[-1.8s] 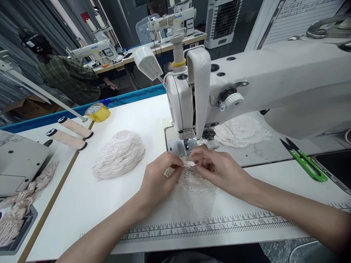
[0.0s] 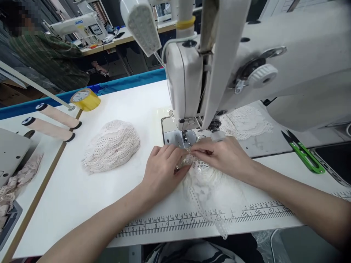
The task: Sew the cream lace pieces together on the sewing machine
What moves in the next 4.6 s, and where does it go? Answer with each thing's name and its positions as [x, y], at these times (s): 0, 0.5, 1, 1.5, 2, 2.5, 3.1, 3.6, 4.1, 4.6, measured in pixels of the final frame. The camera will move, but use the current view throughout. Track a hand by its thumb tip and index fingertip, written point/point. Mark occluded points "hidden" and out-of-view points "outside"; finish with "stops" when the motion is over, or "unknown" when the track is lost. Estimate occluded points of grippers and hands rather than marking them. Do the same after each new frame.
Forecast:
cream lace piece: [204, 183] [211, 177] [209, 177] [210, 174] [209, 173] [211, 174] [213, 174] [213, 171] [211, 174] [211, 176]
left hand: [186, 162]/[187, 158] [191, 167]/[197, 157] [189, 165]/[195, 154] [189, 165]/[194, 154] [191, 165]/[193, 154] [189, 165]/[194, 155] [190, 164]/[197, 156] [189, 165]/[195, 154] stops
right hand: [194, 150]/[190, 154] [198, 141]/[191, 140] [197, 146]/[185, 140] [207, 138]/[198, 139] [204, 140]/[188, 136] [202, 136]/[189, 140] [204, 137]/[195, 141] [210, 133]/[206, 138] [200, 143]/[187, 141] [197, 145]/[186, 139]

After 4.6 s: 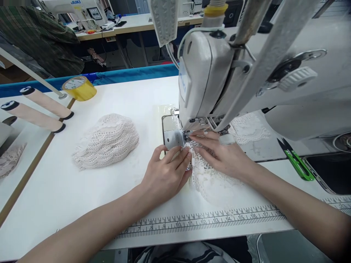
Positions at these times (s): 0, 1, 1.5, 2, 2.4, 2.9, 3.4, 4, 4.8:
cream lace piece: [212, 178] [200, 167] [198, 163] [199, 160] [199, 156] [194, 153] [194, 151] [193, 146] [192, 148]
left hand: [190, 166]/[195, 156] [192, 165]/[193, 149] [193, 163]/[192, 147] [193, 162]/[192, 146] [193, 161]/[192, 143] [186, 156]/[191, 146] [187, 157]/[193, 154] [186, 159]/[192, 155] [187, 155]/[188, 151]
right hand: [199, 146]/[187, 139] [202, 147]/[198, 145] [203, 145]/[201, 151] [203, 144]/[201, 149] [206, 140]/[204, 146] [202, 146]/[196, 148] [202, 152]/[195, 152] [201, 150]/[192, 149] [196, 151]/[192, 146]

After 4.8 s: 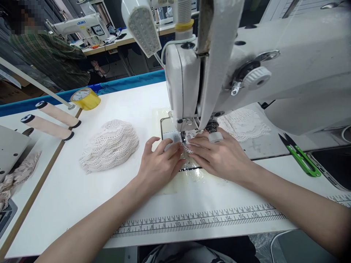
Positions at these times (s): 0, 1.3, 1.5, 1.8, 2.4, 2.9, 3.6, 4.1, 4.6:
cream lace piece: [189, 148] [189, 148] [197, 151] [189, 158] [178, 148] [169, 141] [170, 141] [176, 151] [178, 138]
left hand: [184, 155]/[185, 151] [181, 151]/[185, 143] [191, 162]/[193, 146] [176, 151]/[172, 152] [180, 157]/[180, 142] [187, 165]/[186, 153] [181, 161]/[185, 152] [181, 152]/[184, 142] [184, 153]/[186, 150]
right hand: [192, 151]/[189, 146] [193, 146]/[193, 143] [204, 140]/[197, 141] [213, 136]/[199, 140] [202, 149]/[189, 152] [204, 149]/[188, 147] [200, 149]/[188, 147] [191, 141]/[190, 143] [191, 149]/[190, 153]

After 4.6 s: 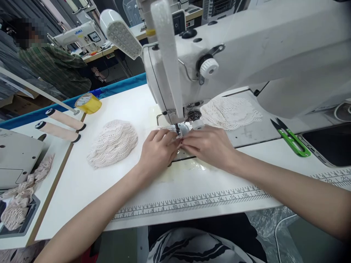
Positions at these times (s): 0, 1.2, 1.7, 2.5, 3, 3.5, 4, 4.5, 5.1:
cream lace piece: [171, 131] [164, 134] [163, 134] [161, 127] [151, 126] [137, 181] [94, 135] [115, 138] [112, 140]
left hand: [178, 144]/[180, 141] [176, 147]/[182, 140] [175, 146]/[181, 141] [176, 145]/[179, 136] [160, 138]/[162, 140] [128, 162]/[134, 161] [66, 128]/[79, 134] [92, 131]/[91, 125] [118, 153]/[87, 131]
right hand: [183, 140]/[183, 144] [184, 142]/[181, 142] [183, 141]/[181, 140] [185, 138]/[181, 136] [188, 136]/[181, 133] [131, 167]/[142, 174] [92, 122]/[101, 127] [121, 120]/[124, 116] [95, 126]/[94, 127]

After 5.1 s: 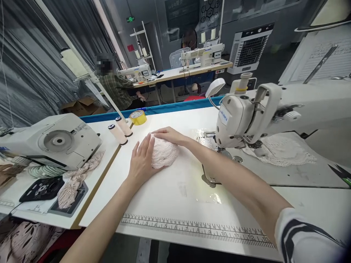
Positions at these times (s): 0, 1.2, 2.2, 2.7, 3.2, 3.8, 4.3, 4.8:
cream lace piece: [282, 150] [262, 147] [258, 215] [226, 206] [223, 198] [223, 197] [225, 200] [232, 198]
left hand: [166, 162]/[156, 137] [275, 198]/[287, 183] [256, 195]/[251, 179] [231, 188]/[237, 173] [218, 171]/[218, 173] [221, 173]/[221, 177] [220, 175]/[230, 176] [226, 174]/[232, 168]
right hand: [154, 135]/[151, 136] [286, 150]/[286, 153] [309, 225]/[283, 198] [246, 190]/[228, 169] [232, 172]/[230, 172] [239, 174]/[230, 174] [247, 193]/[233, 194] [230, 161]/[228, 166]

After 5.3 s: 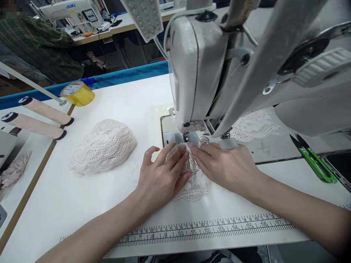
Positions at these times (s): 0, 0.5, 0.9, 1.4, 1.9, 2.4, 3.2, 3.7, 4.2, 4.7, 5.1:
cream lace piece: [190, 174] [192, 167] [191, 166] [192, 159] [189, 153] [188, 146] [189, 151] [188, 148] [187, 145] [183, 146] [182, 143]
left hand: [189, 168]/[192, 153] [191, 166]/[190, 149] [190, 165]/[189, 150] [190, 168]/[188, 150] [177, 172]/[179, 174] [188, 154]/[177, 162] [185, 168]/[193, 160] [183, 158]/[191, 151] [181, 148]/[189, 150] [184, 166]/[192, 158] [185, 163]/[191, 154]
right hand: [203, 155]/[192, 146] [207, 150]/[192, 139] [208, 149]/[194, 139] [208, 146]/[196, 137] [206, 161]/[210, 169] [203, 144]/[200, 148] [206, 158]/[200, 164] [203, 149]/[198, 154] [197, 144]/[193, 143] [199, 153]/[195, 156] [198, 150]/[195, 153]

